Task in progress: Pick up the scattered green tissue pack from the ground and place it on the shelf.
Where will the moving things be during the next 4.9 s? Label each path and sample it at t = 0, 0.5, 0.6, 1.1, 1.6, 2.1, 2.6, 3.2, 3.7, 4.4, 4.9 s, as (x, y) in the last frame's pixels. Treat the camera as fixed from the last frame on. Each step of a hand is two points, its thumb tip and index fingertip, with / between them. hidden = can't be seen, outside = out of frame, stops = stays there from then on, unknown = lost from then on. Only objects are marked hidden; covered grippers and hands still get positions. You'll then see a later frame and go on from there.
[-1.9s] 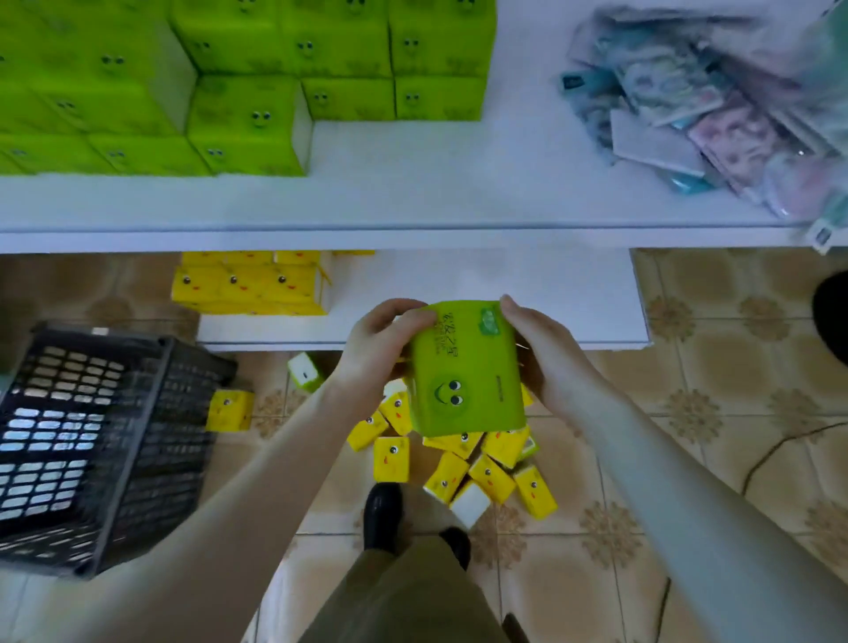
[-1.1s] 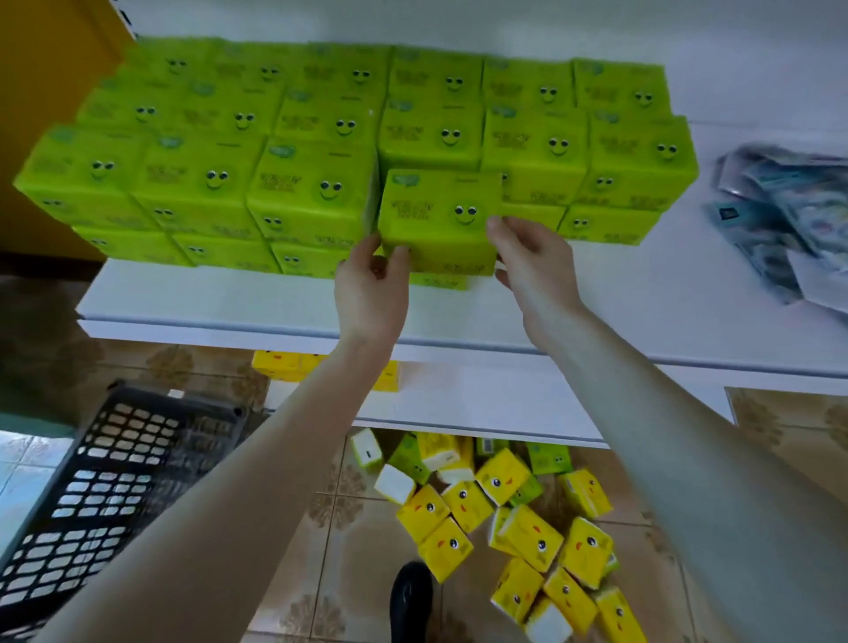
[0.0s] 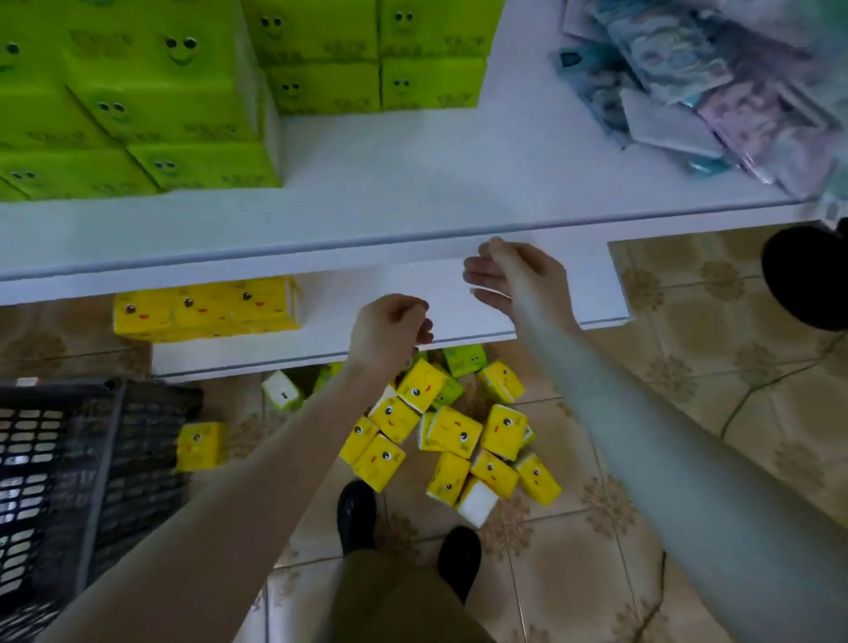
green tissue pack: (464, 359) (464, 359) (464, 359) (470, 360) (466, 355) (480, 367) (512, 392) (483, 342) (343, 197) (330, 122) (325, 124)
left hand: (415, 307)/(431, 308) (471, 390)/(483, 395) (475, 385)/(479, 385) (459, 364)/(455, 361) (459, 365)/(450, 360) (465, 374)/(464, 369) (493, 407)/(485, 397) (426, 363)/(418, 362) (282, 223)/(283, 206) (291, 179)/(296, 170) (398, 347)/(411, 349)
right hand: (491, 242)/(480, 252) (545, 387)/(536, 386) (531, 391)/(522, 388) (483, 374)/(479, 365) (481, 354)/(487, 352) (503, 370)/(503, 364) (544, 399)/(546, 393) (535, 349)/(540, 346) (387, 203)/(394, 202) (389, 161)/(381, 154) (494, 311)/(488, 312)

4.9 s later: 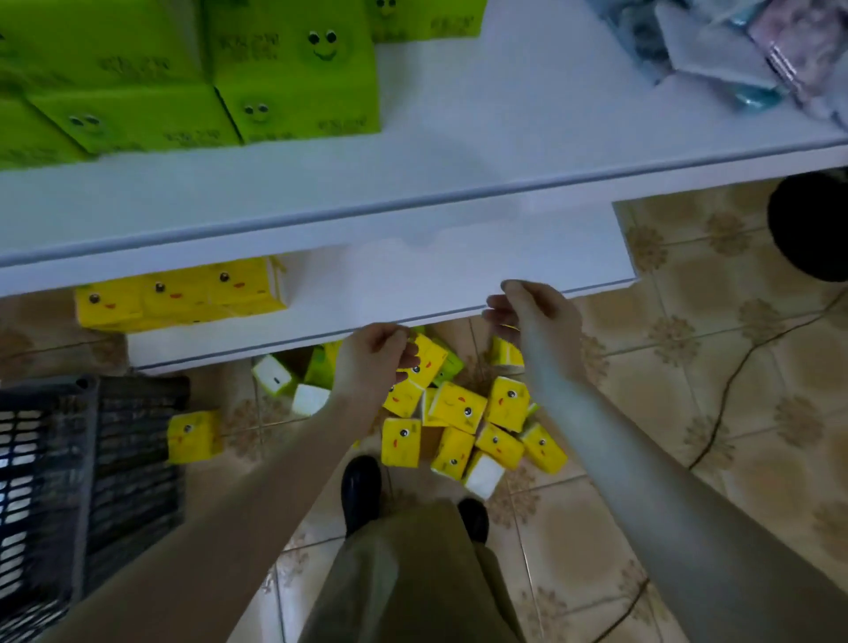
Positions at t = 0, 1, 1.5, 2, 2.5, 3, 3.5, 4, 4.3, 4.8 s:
green tissue pack: (448, 365) (448, 365) (450, 367) (475, 362) (511, 392) (543, 402) (402, 134) outside outside (271, 2)
left hand: (398, 332)/(413, 334) (473, 341)/(470, 348) (448, 343)/(437, 340) (469, 342)/(460, 344) (485, 367)/(474, 360) (474, 382)/(485, 383) (330, 152)/(323, 166) (234, 79)/(239, 108) (220, 48)/(254, 104) (340, 200)/(365, 217)
right hand: (508, 286)/(502, 288) (493, 368)/(489, 363) (457, 359)/(454, 363) (492, 365)/(491, 366) (540, 378)/(533, 391) (586, 362)/(567, 385) (456, 80)/(444, 120) outside outside (508, 124)/(476, 146)

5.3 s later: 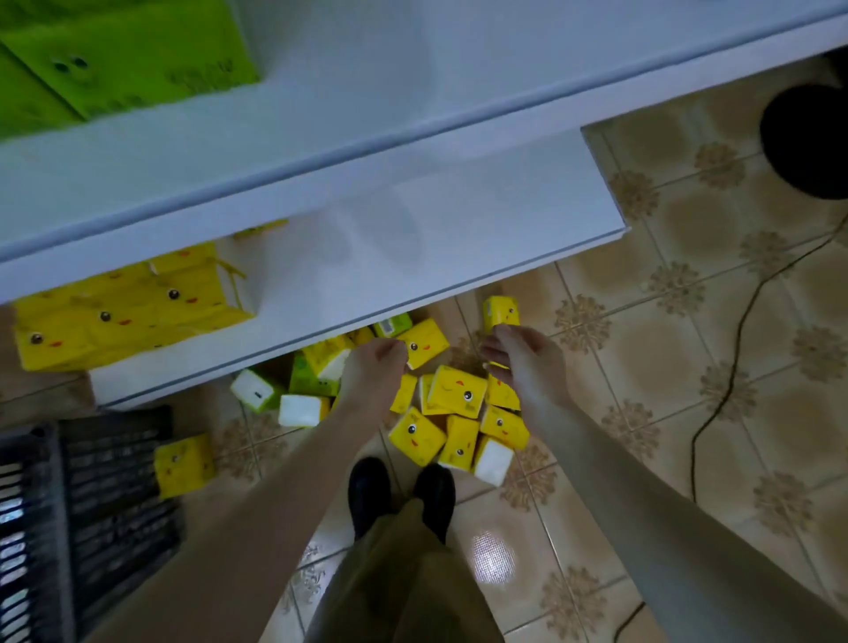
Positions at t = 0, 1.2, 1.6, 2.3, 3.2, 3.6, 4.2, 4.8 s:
green tissue pack: (392, 325) (397, 326) (411, 352) (475, 352) (467, 288) (364, 29) outside outside
left hand: (409, 339)/(418, 354) (391, 342)/(389, 339) (417, 370)/(408, 383) (493, 370)/(442, 316) (386, 210)/(396, 227) (330, 104)/(337, 142) (312, 50)/(284, 56) (267, 12)/(279, 17)
right hand: (498, 329)/(491, 335) (418, 330)/(417, 328) (433, 345)/(430, 345) (505, 266)/(487, 299) (449, 177)/(432, 170) outside/(448, 46) outside (414, 16)/outside

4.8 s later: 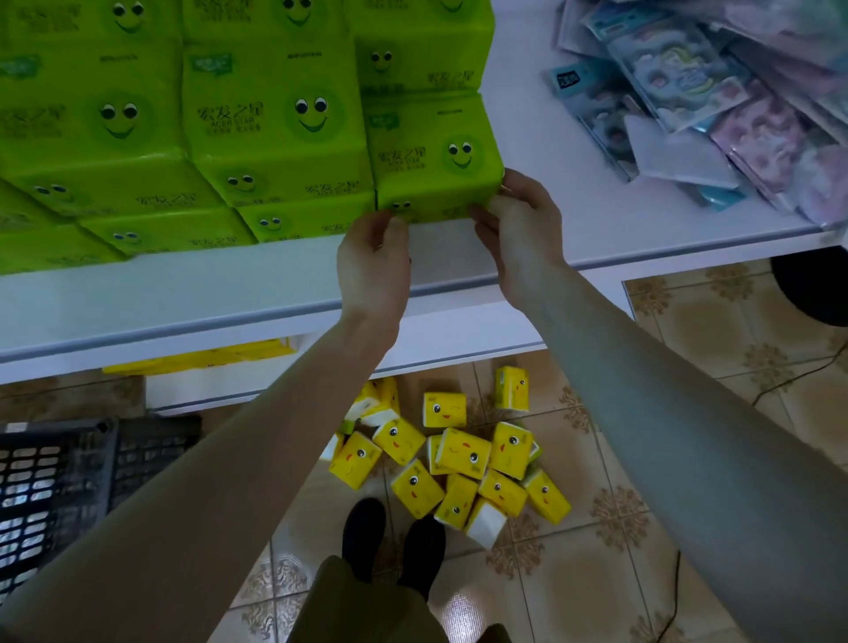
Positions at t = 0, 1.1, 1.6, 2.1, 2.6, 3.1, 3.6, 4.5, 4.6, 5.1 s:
green tissue pack: (433, 156) hidden hidden hidden hidden hidden (409, 175) stops
green tissue pack: (281, 416) (281, 416) (281, 416) (280, 416) (262, 452) (255, 501) (283, 505) (440, 316) (454, 291) (493, 146)
left hand: (401, 217)/(408, 220) (258, 487)/(272, 487) (232, 479)/(237, 482) (268, 418)/(270, 415) (257, 449)/(240, 449) (218, 526)/(202, 486) (197, 520)/(203, 456) (400, 358)/(373, 303) (408, 334)/(387, 280) (434, 199)/(424, 234)
right hand: (489, 210)/(485, 170) (372, 458)/(369, 458) (296, 458)/(284, 458) (284, 406)/(289, 408) (282, 442)/(268, 452) (305, 452)/(305, 467) (313, 510)/(318, 507) (507, 328)/(508, 335) (527, 298)/(525, 303) (549, 147)/(539, 163)

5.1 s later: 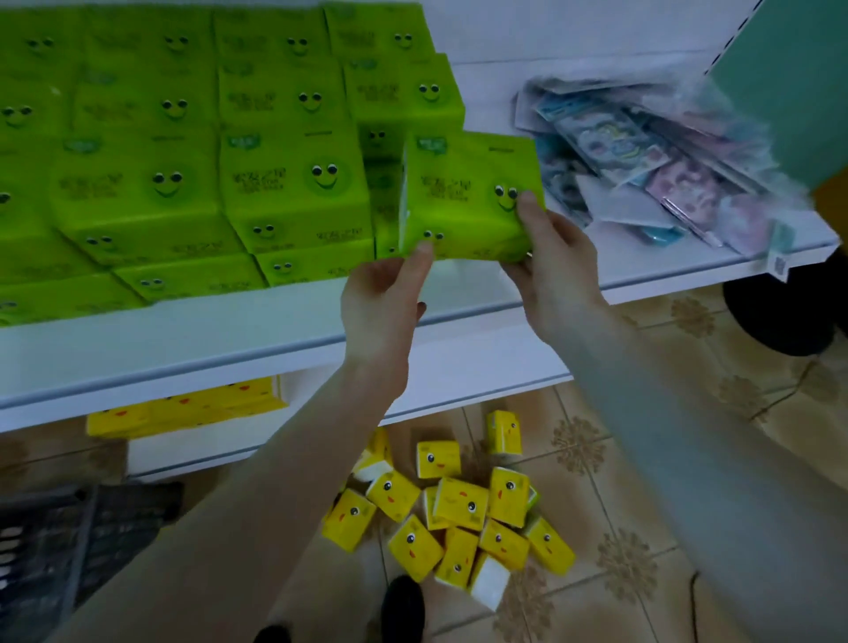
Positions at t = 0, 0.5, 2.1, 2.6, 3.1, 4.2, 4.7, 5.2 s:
green tissue pack: (472, 196) (423, 173) hidden hidden hidden hidden (442, 174) (442, 174)
green tissue pack: (531, 497) (531, 497) (531, 497) (531, 497) (523, 505) (501, 560) (311, 534) hidden
left hand: (428, 238)/(421, 266) (393, 212)/(415, 247) (500, 502)/(507, 516) (546, 488)/(541, 488) (522, 477)/(513, 474) (477, 518)/(459, 496) (323, 535)/(302, 460) outside
right hand: (516, 196)/(510, 209) (495, 162)/(470, 171) (576, 550)/(565, 546) (554, 504)/(546, 496) (538, 495)/(540, 492) (535, 505)/(520, 498) (409, 462)/(412, 459) (101, 339)/(90, 328)

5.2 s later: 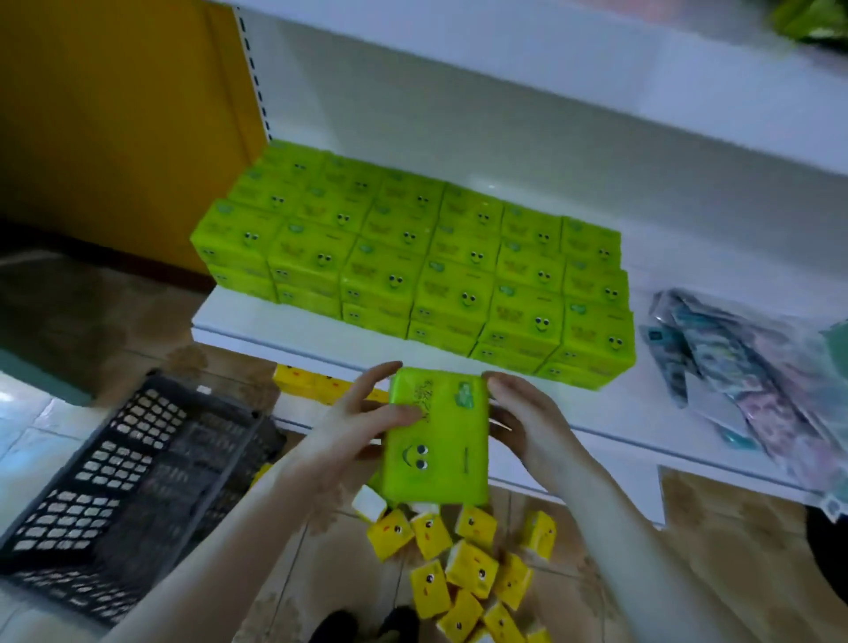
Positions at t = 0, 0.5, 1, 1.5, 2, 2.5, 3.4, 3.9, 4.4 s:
green tissue pack: (437, 436) (237, 303) (205, 143) (257, 133) (268, 133) (260, 127) hidden hidden hidden
left hand: (427, 419)/(412, 369) (261, 313)/(231, 307) (195, 162)/(206, 170) (244, 138)/(255, 143) (246, 137)/(252, 148) (266, 176)/(264, 180) (392, 478)/(388, 494) (368, 479)/(367, 486) (382, 481)/(376, 484)
right hand: (482, 386)/(477, 379) (325, 336)/(325, 341) (276, 176)/(286, 198) (294, 145)/(305, 155) (309, 167)/(318, 165) (355, 208)/(341, 200) (460, 515)/(459, 514) (399, 509)/(394, 508) (397, 504)/(397, 502)

